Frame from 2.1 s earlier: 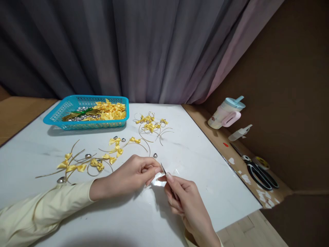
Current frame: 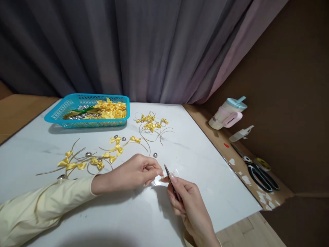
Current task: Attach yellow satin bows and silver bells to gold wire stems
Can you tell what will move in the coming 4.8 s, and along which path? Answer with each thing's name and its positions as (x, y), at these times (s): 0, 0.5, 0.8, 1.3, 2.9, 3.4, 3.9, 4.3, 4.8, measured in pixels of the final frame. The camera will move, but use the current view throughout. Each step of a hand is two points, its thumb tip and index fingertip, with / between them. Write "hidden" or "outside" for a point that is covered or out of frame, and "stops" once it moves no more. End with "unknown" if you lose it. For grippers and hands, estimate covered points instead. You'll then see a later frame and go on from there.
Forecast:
pink thread snips: (171, 180) (168, 180) (170, 181) (168, 182) (220, 155) (219, 158) stops
thin metal wire: hidden hidden hidden hidden hidden hidden (122, 139) (136, 134) (133, 152)
flat gold foil strip: (161, 176) (161, 175) (161, 176) (160, 173) (112, 174) stops
left hand: (163, 171)/(162, 181) (163, 172)/(160, 182) (163, 172)/(161, 182) (164, 171)/(161, 182) (121, 107)/(119, 116) (125, 116)/(126, 126) (117, 146)/(111, 158) (118, 186)/(128, 172) (89, 142)/(86, 151)
right hand: (169, 174)/(161, 184) (167, 175)/(162, 188) (167, 175)/(166, 192) (167, 175)/(165, 191) (219, 149)/(222, 159) (123, 138)/(97, 161) (126, 119)/(130, 122) (140, 131)/(138, 130) (134, 146)/(139, 153)

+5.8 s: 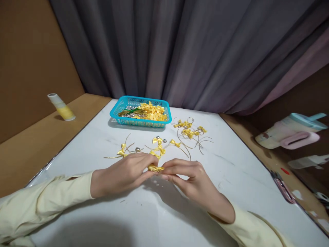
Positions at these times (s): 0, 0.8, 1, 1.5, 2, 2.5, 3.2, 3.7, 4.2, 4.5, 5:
yellow bow with bell and wire loop: (155, 168) (162, 164) (162, 165) (138, 158) (108, 140) stops
yellow satin bow: (130, 158) (130, 158) (130, 158) (130, 158) (130, 158) (134, 158) (165, 162) (177, 157) (178, 160) (173, 154) (175, 154)
thin metal wire: (160, 173) (169, 170) (169, 170) (158, 160) (167, 145) (203, 146) (178, 168) (187, 160) (186, 159) (185, 159) (182, 163)
left hand: (154, 170)/(156, 168) (159, 158)/(152, 168) (158, 159)/(153, 169) (143, 156)/(134, 161) (104, 133)/(102, 137) (124, 158)/(130, 163) (172, 163)/(170, 163) (182, 156)/(178, 163) (182, 156)/(174, 171) (178, 151)/(173, 169) (181, 153)/(171, 168)
right hand: (163, 177)/(155, 178) (168, 168)/(169, 177) (168, 168)/(170, 177) (160, 161)/(158, 164) (168, 145)/(168, 154) (208, 147)/(206, 155) (181, 167)/(171, 167) (188, 159)/(184, 164) (189, 158)/(186, 163) (192, 160)/(188, 167) (184, 170)/(183, 184)

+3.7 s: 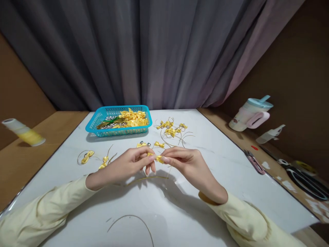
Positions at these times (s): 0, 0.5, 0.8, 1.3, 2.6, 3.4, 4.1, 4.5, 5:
yellow satin bow: (157, 158) (157, 161) (152, 156) (152, 156) (152, 159) (161, 177) (148, 164) (147, 164) (145, 160)
thin metal wire: (161, 159) (162, 159) (161, 158) (159, 163) (155, 167) (161, 184) (155, 166) (155, 169) (151, 170)
left hand: (158, 156)/(157, 164) (157, 156)/(154, 173) (154, 152)/(152, 171) (155, 153)/(149, 171) (151, 163)/(146, 177) (157, 174)/(160, 184) (153, 163)/(157, 172) (154, 157)/(158, 170) (154, 158)/(155, 166)
right hand: (162, 158)/(159, 163) (164, 156)/(162, 162) (166, 158)/(164, 166) (162, 169)/(162, 183) (160, 170)/(164, 185) (160, 166)/(163, 157) (155, 156)/(159, 148) (155, 150)/(159, 144) (150, 150)/(146, 158)

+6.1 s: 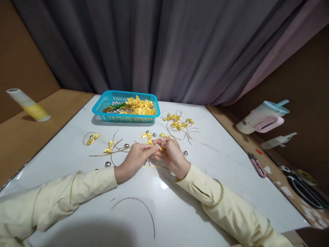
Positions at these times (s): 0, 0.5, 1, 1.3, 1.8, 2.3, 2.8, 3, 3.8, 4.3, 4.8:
yellow satin bow: (159, 147) (168, 167) (173, 179) (182, 172) (185, 164) (187, 162) (187, 162) (185, 158) (174, 149) (167, 150) (165, 136)
silver bell: (186, 153) (186, 153) (186, 153) (186, 153) (186, 153) (186, 153) (186, 154) (184, 152) (180, 152) (172, 146) (164, 140)
thin metal wire: (158, 147) (183, 142) (190, 169) (190, 164) (190, 154) (189, 156) (187, 154) (185, 152) (184, 151) (184, 137) (191, 141)
left hand: (160, 150)/(162, 158) (166, 166)/(167, 175) (168, 180)/(172, 184) (178, 174)/(179, 174) (183, 164)/(188, 162) (187, 159)/(189, 159) (188, 157)/(188, 163) (185, 154)/(184, 160) (171, 149)/(172, 153) (162, 149)/(165, 158) (160, 137)/(164, 143)
right hand: (160, 141)/(161, 141) (194, 114)/(198, 116) (196, 150)/(195, 153) (197, 159)/(193, 153) (197, 158)/(193, 149) (195, 158)/(189, 149) (189, 155)/(187, 152) (187, 152)/(184, 151) (188, 137)/(186, 137) (204, 113)/(198, 113) (249, 107)/(240, 114)

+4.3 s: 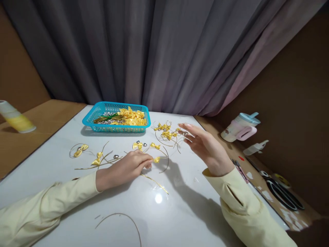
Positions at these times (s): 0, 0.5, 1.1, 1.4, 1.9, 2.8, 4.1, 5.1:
yellow satin bow: (155, 160) (153, 146) (151, 139) (151, 141) (152, 143) stops
silver bell: (160, 155) (152, 150) (149, 148) (148, 149) (149, 151) (150, 151) (150, 151) (154, 167)
thin metal wire: (170, 146) (172, 150) (165, 143) (160, 149) (158, 150) (157, 151) (153, 152) (155, 155)
left hand: (150, 159)/(153, 167) (148, 147)/(152, 153) (149, 138)/(154, 146) (150, 139)/(149, 149) (150, 141)/(150, 150) (151, 142)/(149, 154) (145, 150)/(150, 154) (144, 150)/(152, 154)
right hand: (185, 124)/(181, 124) (205, 124)/(199, 130) (171, 142)/(172, 153) (160, 153)/(162, 161) (156, 155)/(156, 165) (157, 154)/(159, 166) (153, 155)/(158, 168) (159, 152)/(163, 154)

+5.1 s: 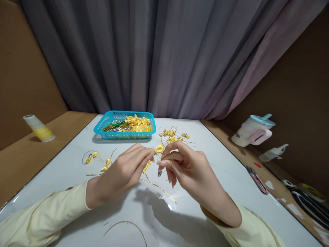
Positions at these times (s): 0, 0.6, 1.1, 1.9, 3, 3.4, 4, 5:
yellow satin bow: (158, 150) (161, 156) (166, 167) (165, 170) (171, 186) (164, 170) (153, 154) (154, 155)
silver bell: (159, 174) (159, 177) (156, 186) (165, 184) (170, 195) (166, 176) (157, 157) (159, 159)
thin metal wire: (159, 162) (160, 167) (159, 176) (164, 177) (166, 167) (171, 153) (161, 156) (157, 159)
left hand: (149, 157)/(157, 160) (152, 163)/(160, 166) (155, 171)/(165, 175) (153, 179)/(167, 178) (155, 192)/(168, 195) (158, 172)/(158, 184) (154, 152)/(146, 171) (151, 159)/(152, 169)
right hand: (164, 158)/(167, 161) (165, 139)/(168, 136) (156, 157)/(151, 143) (154, 159)/(157, 146) (162, 143)/(168, 138) (175, 130)/(178, 128) (180, 151)/(154, 154) (158, 162)/(162, 163)

